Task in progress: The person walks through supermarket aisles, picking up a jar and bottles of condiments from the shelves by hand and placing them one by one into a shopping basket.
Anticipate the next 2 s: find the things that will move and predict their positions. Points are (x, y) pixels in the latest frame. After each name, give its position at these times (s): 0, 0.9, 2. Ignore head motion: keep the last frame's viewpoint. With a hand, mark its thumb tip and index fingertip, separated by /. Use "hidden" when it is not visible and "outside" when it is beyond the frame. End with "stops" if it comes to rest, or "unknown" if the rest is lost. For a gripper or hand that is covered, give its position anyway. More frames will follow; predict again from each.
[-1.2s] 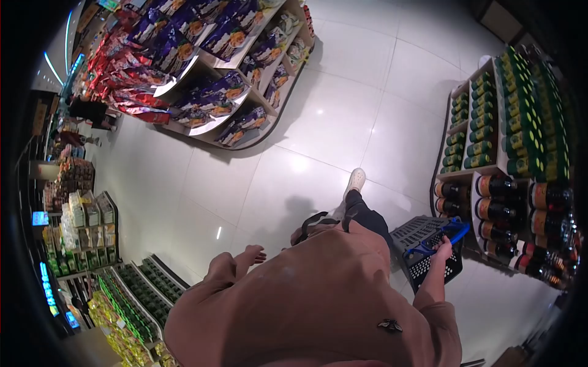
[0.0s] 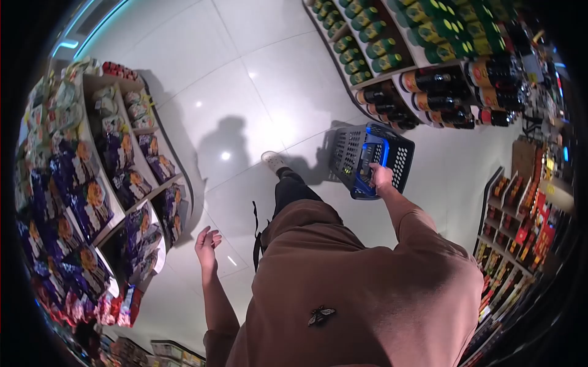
gray shopping basket with blue handles: (371, 161) (294, 206) (240, 226)
left hand: (209, 232)/(209, 226) (237, 316)/(239, 313) (185, 315)/(187, 311)
right hand: (371, 163)/(375, 170) (302, 203)/(306, 210) (248, 241)/(253, 240)

